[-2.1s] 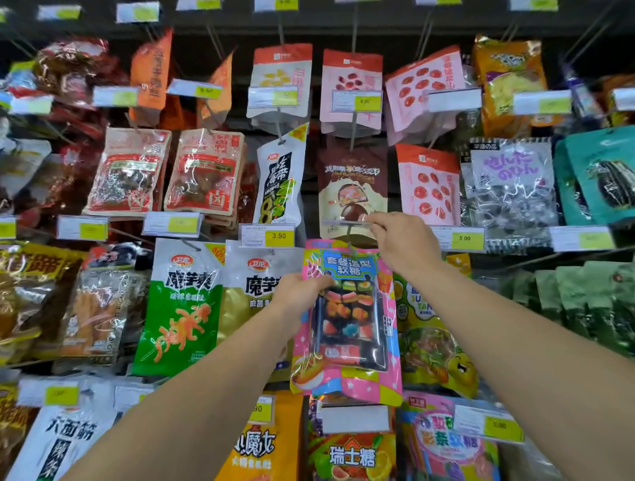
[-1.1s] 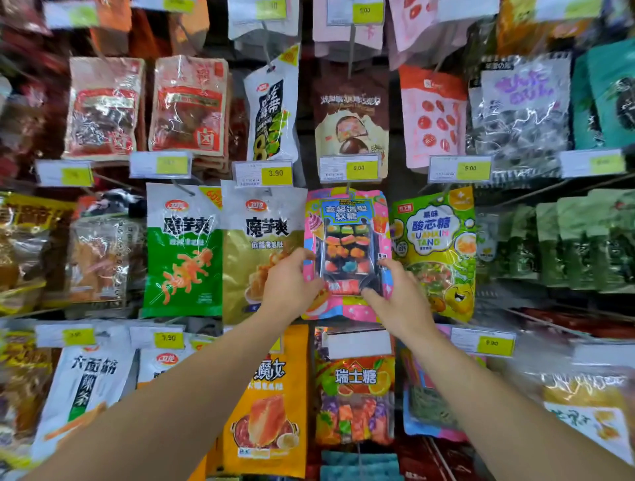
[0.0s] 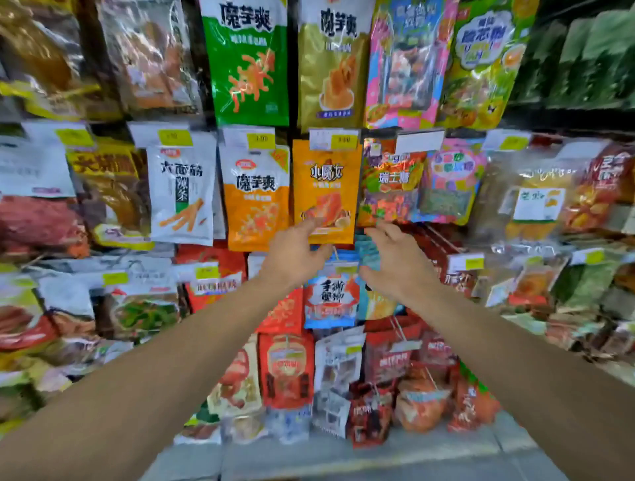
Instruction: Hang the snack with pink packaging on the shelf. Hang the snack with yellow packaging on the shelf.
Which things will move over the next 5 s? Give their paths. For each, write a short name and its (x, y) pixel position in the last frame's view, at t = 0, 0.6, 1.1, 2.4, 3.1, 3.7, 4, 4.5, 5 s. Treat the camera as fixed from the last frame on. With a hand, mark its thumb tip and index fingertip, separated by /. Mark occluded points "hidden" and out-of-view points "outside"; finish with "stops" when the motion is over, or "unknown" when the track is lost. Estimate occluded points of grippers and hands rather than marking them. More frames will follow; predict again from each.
yellow-green sour candy packet: hidden outside outside outside outside outside (247, 480) (409, 381) (490, 201)
left hand: (329, 245)/(321, 220) outside outside outside outside outside outside (367, 401)/(358, 403) (465, 198)/(462, 208)
right hand: (358, 267)/(369, 229) outside outside outside outside outside outside (471, 427)/(469, 424) (549, 217)/(531, 213)

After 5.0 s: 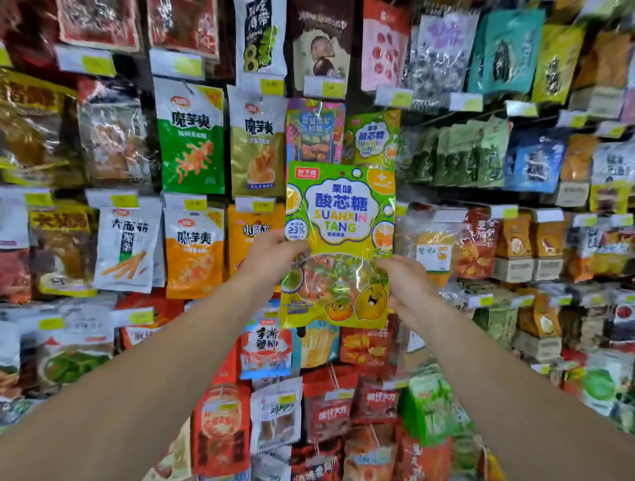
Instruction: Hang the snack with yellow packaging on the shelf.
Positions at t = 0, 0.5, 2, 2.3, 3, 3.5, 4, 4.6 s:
yellow-green sour candy packet: (338, 245) (347, 191) (381, 153) (381, 154) (382, 156) (379, 169) (386, 152) (385, 157)
left hand: (309, 241)/(305, 247) (343, 152)/(327, 159) (377, 120)/(364, 119) (375, 123)/(365, 127) (381, 124)/(355, 124) (378, 133)/(356, 129) (378, 122)/(368, 123) (378, 126)/(372, 132)
right hand: (365, 254)/(371, 254) (371, 198)/(375, 200) (415, 85)/(407, 86) (415, 84)/(407, 87) (415, 84)/(406, 87) (416, 80)/(406, 86) (414, 82)/(405, 92) (413, 83)/(403, 86)

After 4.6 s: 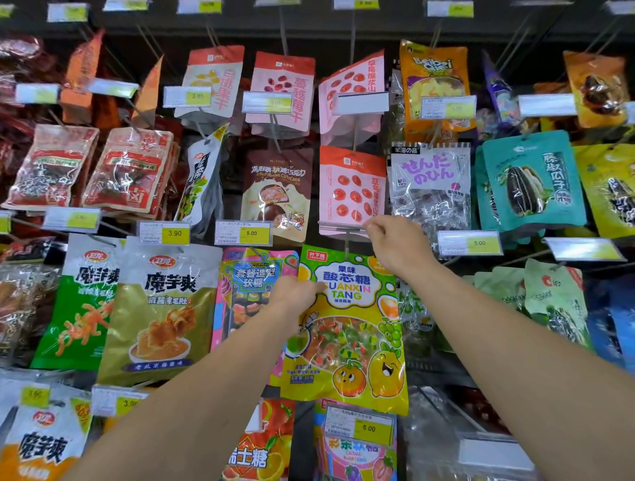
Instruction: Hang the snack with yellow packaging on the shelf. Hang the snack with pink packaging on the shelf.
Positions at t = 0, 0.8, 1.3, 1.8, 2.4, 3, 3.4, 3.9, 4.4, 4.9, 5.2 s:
left hand: (326, 282)/(314, 291) (323, 341)/(295, 319) (313, 352)/(300, 323) (252, 409)/(259, 376) outside unknown
right hand: (369, 223)/(361, 227) (359, 352)/(381, 310) (354, 360)/(375, 331) (324, 425)/(356, 379) unknown

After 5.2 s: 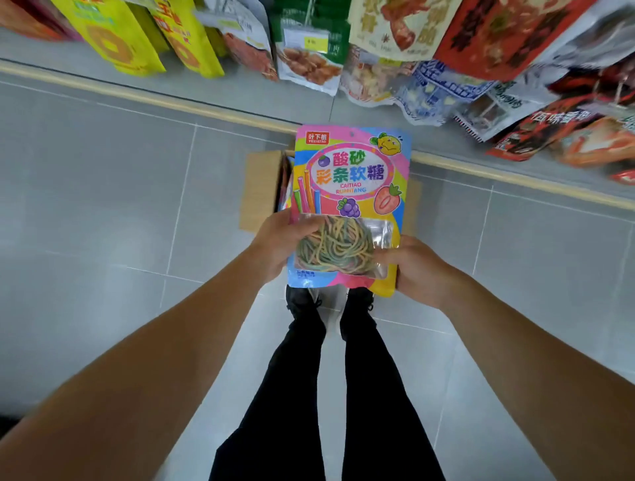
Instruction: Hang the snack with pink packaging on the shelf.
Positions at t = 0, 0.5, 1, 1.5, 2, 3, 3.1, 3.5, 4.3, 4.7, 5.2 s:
pink rainbow strip candy packet: (348, 209) (435, 237) outside hidden hidden hidden hidden hidden hidden hidden hidden
left hand: (327, 226)/(321, 224) (376, 269)/(377, 242) outside unknown
right hand: (366, 261)/(358, 245) (458, 296)/(453, 293) outside unknown

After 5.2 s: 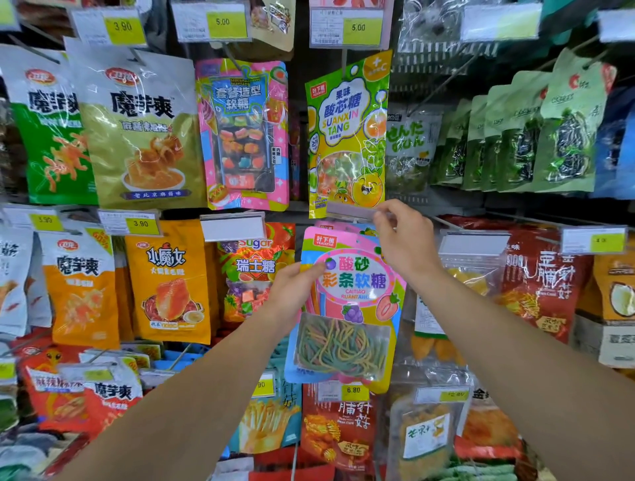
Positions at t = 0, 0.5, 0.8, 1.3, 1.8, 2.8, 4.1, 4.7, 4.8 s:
pink rainbow strip candy packet: (347, 308) (354, 309) (344, 307) (349, 307) (347, 307) (338, 278) hidden hidden hidden
hinged price tag holder: (351, 211) (350, 212) (349, 212) (350, 217) (356, 230) (356, 230) hidden hidden hidden
left hand: (329, 263)/(321, 261) (332, 255)/(335, 266) (322, 257)/(325, 267) (327, 258)/(327, 269) (323, 261)/(323, 281) (304, 339)/(297, 308) outside outside outside
right hand: (379, 211)/(373, 215) (378, 210)/(373, 213) (377, 211)/(372, 213) (376, 221)/(370, 215) (372, 304)/(377, 268) (348, 333)/(370, 293) outside outside outside

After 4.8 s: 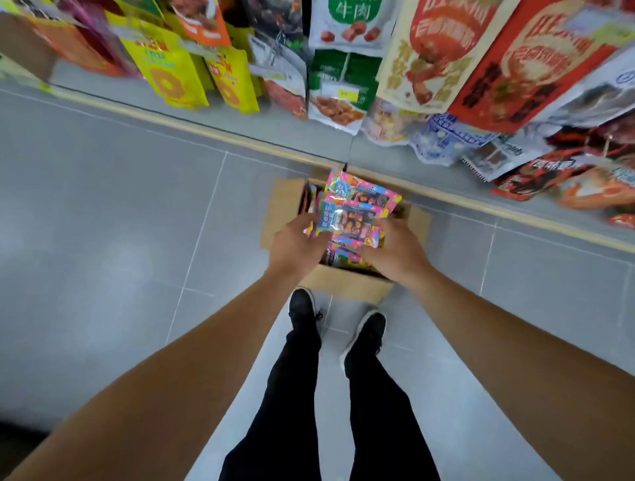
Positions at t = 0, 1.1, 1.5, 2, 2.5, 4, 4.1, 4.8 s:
pink sushi-shaped gummy packet: (346, 222) (347, 238) (346, 249) (357, 239) (406, 199) hidden hidden hidden
left hand: (327, 233)/(323, 218) (339, 242)/(337, 244) (333, 245)/(334, 244) (339, 218)/(341, 219) (406, 170)/(410, 176) unknown
right hand: (360, 250)/(369, 227) (352, 230)/(359, 212) (350, 238)/(363, 230) (365, 237)/(374, 229) (456, 231)/(461, 214) unknown

